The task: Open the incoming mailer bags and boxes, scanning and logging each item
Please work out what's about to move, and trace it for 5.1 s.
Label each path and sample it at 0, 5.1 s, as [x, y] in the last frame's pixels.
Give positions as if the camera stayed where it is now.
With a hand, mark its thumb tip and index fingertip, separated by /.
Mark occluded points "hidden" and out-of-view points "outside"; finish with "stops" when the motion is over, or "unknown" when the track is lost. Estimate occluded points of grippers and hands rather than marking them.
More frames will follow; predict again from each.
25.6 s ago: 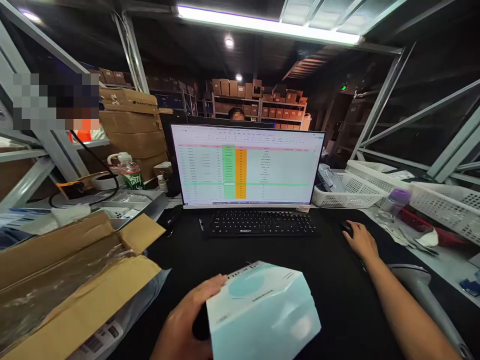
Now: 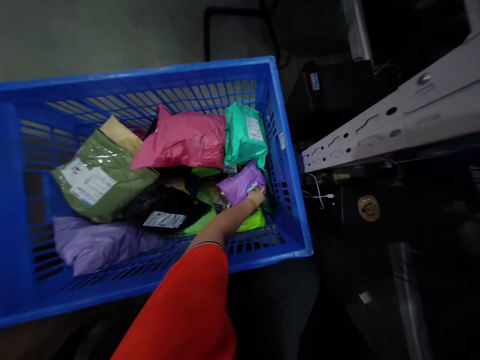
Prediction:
olive green mailer bag: [101, 178] [118, 181]
left hand: [267, 201]/[266, 194] [94, 198]/[59, 180]

